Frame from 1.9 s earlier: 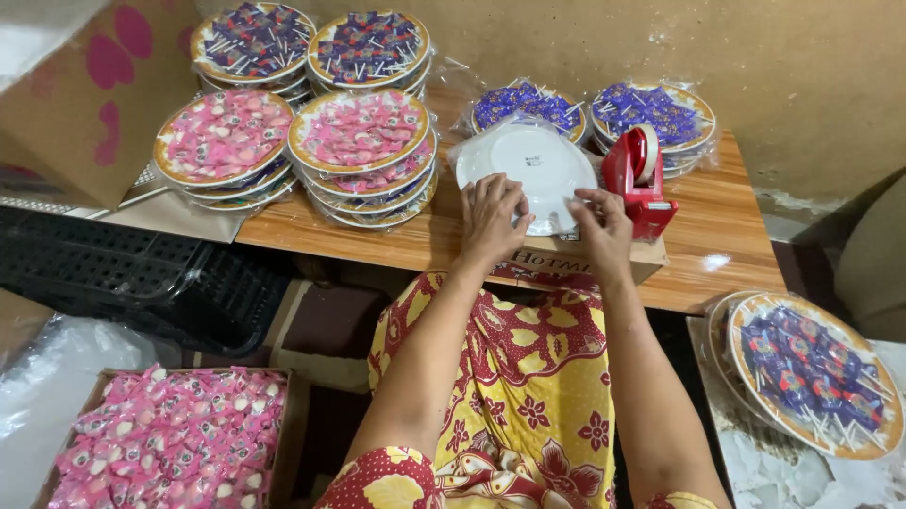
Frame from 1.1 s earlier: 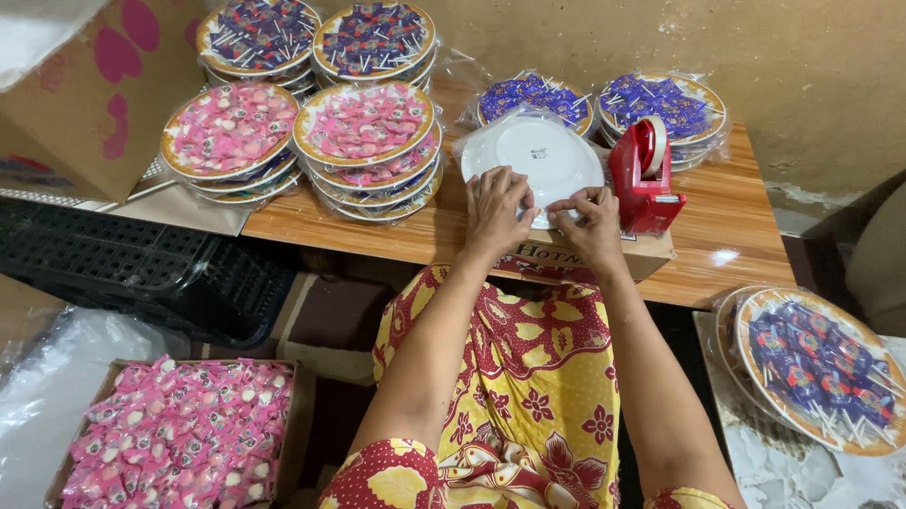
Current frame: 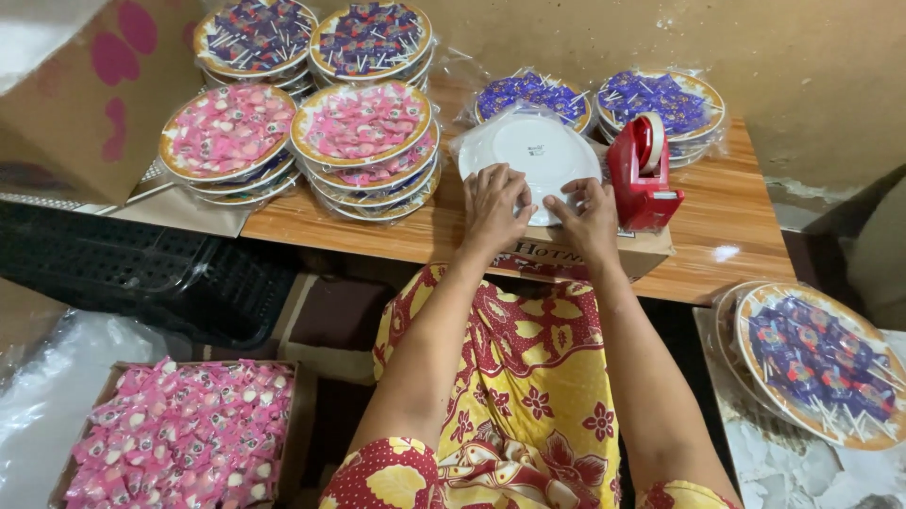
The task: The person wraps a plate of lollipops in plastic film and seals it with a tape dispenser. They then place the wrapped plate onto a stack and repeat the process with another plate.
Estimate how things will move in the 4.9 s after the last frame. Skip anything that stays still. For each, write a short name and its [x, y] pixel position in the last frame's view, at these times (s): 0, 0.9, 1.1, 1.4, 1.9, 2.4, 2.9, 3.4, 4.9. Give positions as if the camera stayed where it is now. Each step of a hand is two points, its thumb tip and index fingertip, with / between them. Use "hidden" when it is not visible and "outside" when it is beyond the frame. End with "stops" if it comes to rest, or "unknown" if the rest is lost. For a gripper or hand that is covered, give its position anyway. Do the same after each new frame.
plastic-wrapped plate of purple and red lollipops: [529, 165] [524, 168] [525, 169] [535, 189] [528, 181] [533, 175] [527, 173] stops
left hand: [532, 205]/[524, 204] [521, 179]/[494, 154] [517, 180]/[492, 148] [506, 194]/[490, 152] [530, 188]/[517, 163] [517, 173]/[520, 145] [521, 180]/[520, 153] [515, 171]/[481, 141] [515, 215]/[518, 217]
right hand: [543, 201]/[565, 193] [583, 206]/[587, 175] [588, 202]/[588, 175] [597, 199]/[588, 184] [599, 200]/[586, 186] [618, 197]/[600, 179] [601, 200]/[583, 186] [560, 227]/[562, 209] [540, 232]/[543, 214]

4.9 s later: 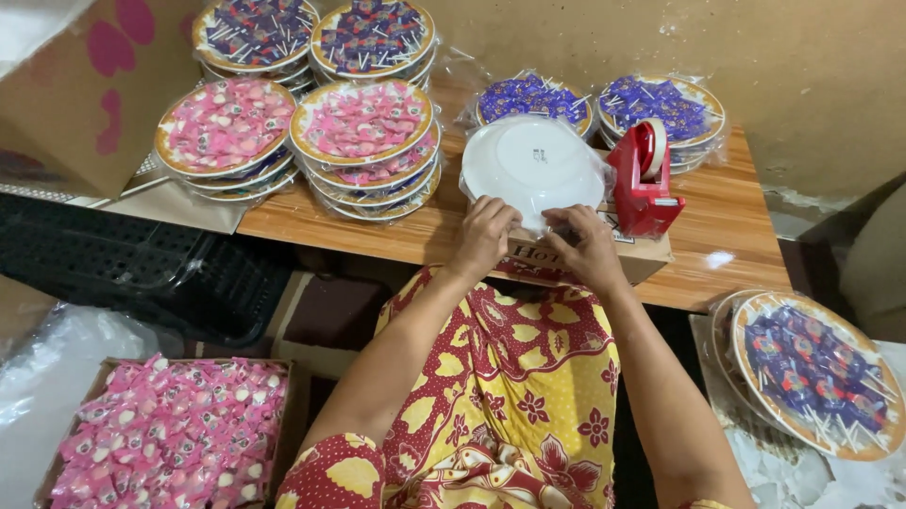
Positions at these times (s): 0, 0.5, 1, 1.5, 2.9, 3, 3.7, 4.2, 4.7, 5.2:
left hand: [516, 218]/[519, 220] [525, 212]/[525, 210] [520, 209]/[531, 211] [524, 219]/[528, 211] [530, 209]/[521, 213] [529, 208]/[520, 213] [530, 210]/[531, 217] [538, 210]/[528, 203] stops
right hand: [542, 236]/[545, 218] [541, 224]/[548, 228] [551, 220]/[549, 214] [543, 230]/[540, 211] [548, 220]/[559, 222] [550, 219]/[563, 222] [563, 214]/[559, 213] [553, 215]/[564, 217] [679, 187]/[684, 185] [667, 196]/[678, 203]

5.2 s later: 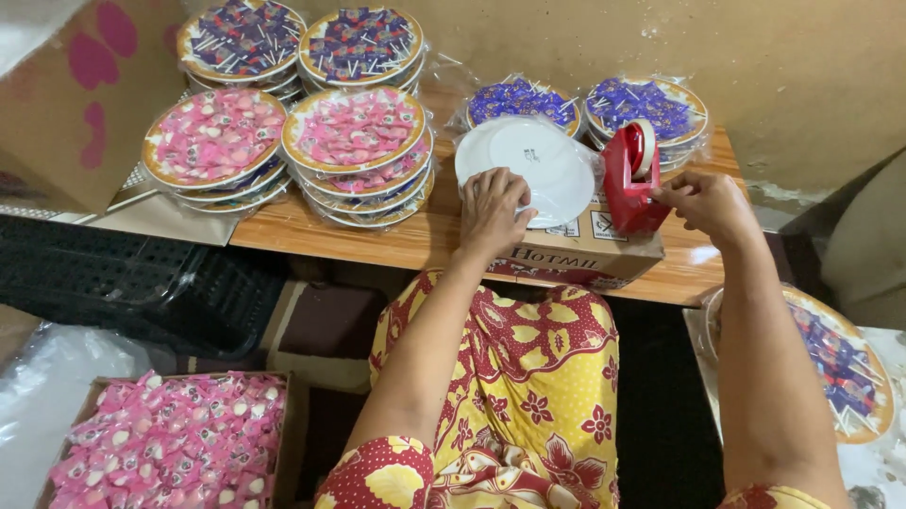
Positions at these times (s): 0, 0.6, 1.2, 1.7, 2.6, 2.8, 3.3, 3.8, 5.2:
right hand: [656, 196]/[666, 202] [678, 197]/[675, 202] [673, 210]/[670, 209] [657, 211]/[658, 217] [554, 221]/[573, 208] [544, 216]/[571, 188] [550, 221]/[541, 219] [538, 219]/[539, 212] [549, 202]/[556, 201]

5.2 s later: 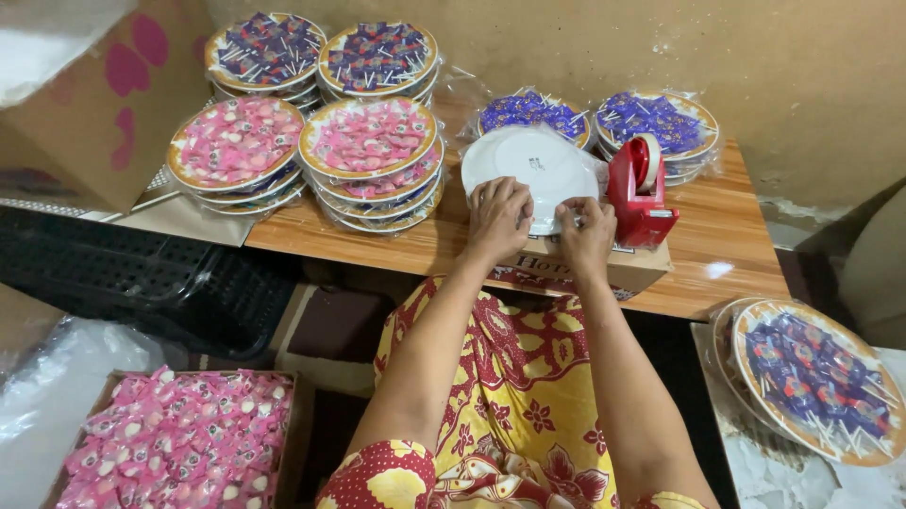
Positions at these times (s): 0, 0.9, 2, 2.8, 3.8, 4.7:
plastic-wrapped plate of purple and red lollipops: [531, 178] [535, 192] [574, 195] [536, 205] stops
left hand: [530, 219]/[525, 215] [540, 261]/[549, 204] [498, 206]/[525, 184] [484, 194]/[458, 168] [471, 185]/[464, 168] [472, 187]/[466, 171]
right hand: [559, 210]/[567, 209] [567, 202]/[580, 187] [655, 196]/[615, 173] [594, 206]/[597, 187] [544, 178]/[559, 157] [516, 170]/[521, 149]

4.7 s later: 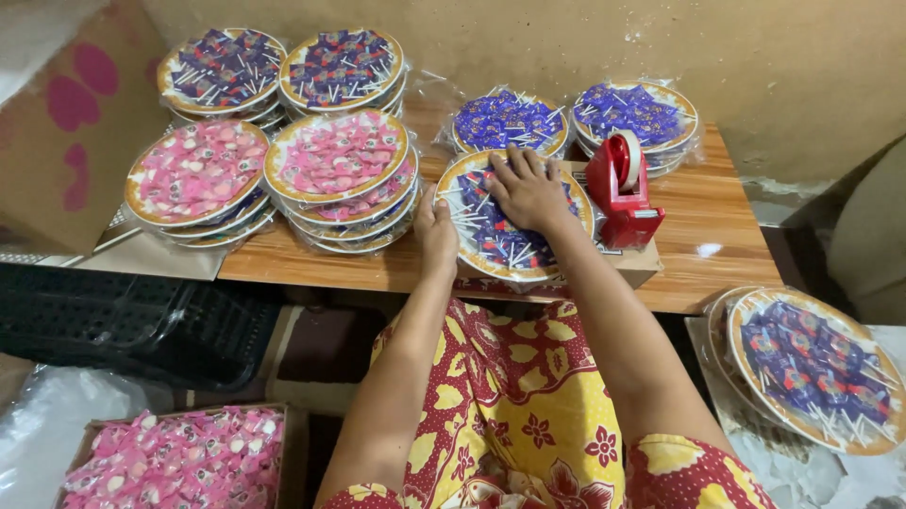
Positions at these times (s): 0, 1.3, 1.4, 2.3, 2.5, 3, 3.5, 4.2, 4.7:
plastic-wrapped plate of purple and red lollipops: [514, 215] [487, 207] [489, 208] [488, 231] [509, 254] [789, 296] [782, 346] [775, 354] [874, 399]
stack of wrapped lollipop plates: [810, 370] [810, 370] [810, 370] [810, 370] [810, 370] [810, 370] [810, 370] [778, 397] [837, 439]
left hand: [447, 203]/[440, 187] [462, 200]/[446, 182] [462, 201]/[445, 183] [463, 241]/[444, 218] [489, 267]/[467, 238] [747, 282]/[734, 239] [757, 309]/[744, 282] [772, 291]/[762, 274] [844, 340]/[831, 323]
right hand: [490, 183]/[495, 159] [527, 206]/[543, 185] [501, 214]/[502, 190] [568, 238]/[585, 204] [617, 271]/[635, 236] outside outside [903, 378]/outside outside

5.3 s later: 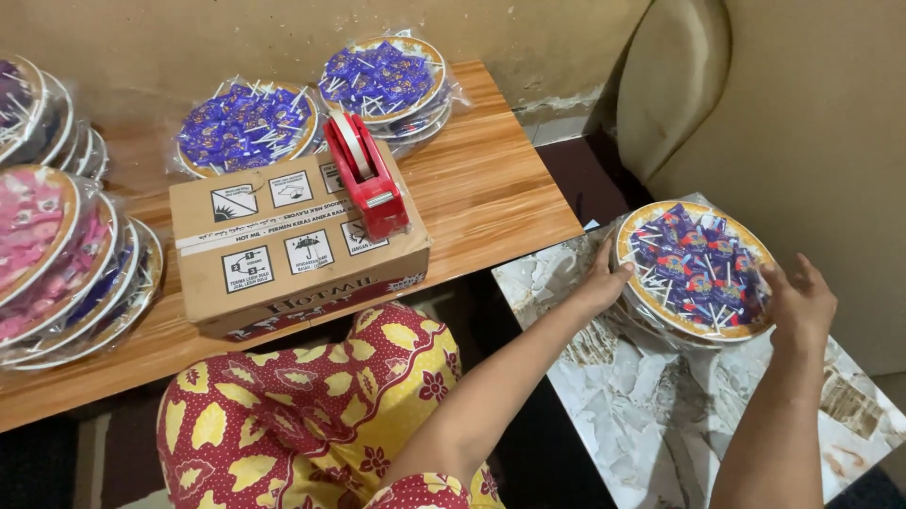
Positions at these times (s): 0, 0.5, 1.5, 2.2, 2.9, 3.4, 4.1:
plastic-wrapped plate of purple and red lollipops: [697, 271] [674, 265] stops
stack of wrapped lollipop plates: [665, 328] [647, 290] stops
plastic-wrapped plate of bright blue lollipops: [381, 79] [381, 79] [381, 79] [372, 72] [382, 40] outside [199, 22]
left hand: [627, 267]/[607, 239] [561, 235]/[562, 207] [325, 107]/[320, 102] [321, 86]/[314, 81] [317, 75]/[303, 75] [275, 28]/[285, 20] [108, 32]/[140, 25]
right hand: [768, 270]/[802, 260] [715, 196]/[731, 176] [437, 96]/[459, 92] [419, 99]/[434, 96] [432, 75]/[450, 66] [413, 31]/[427, 7] [333, 76]/[335, 52]

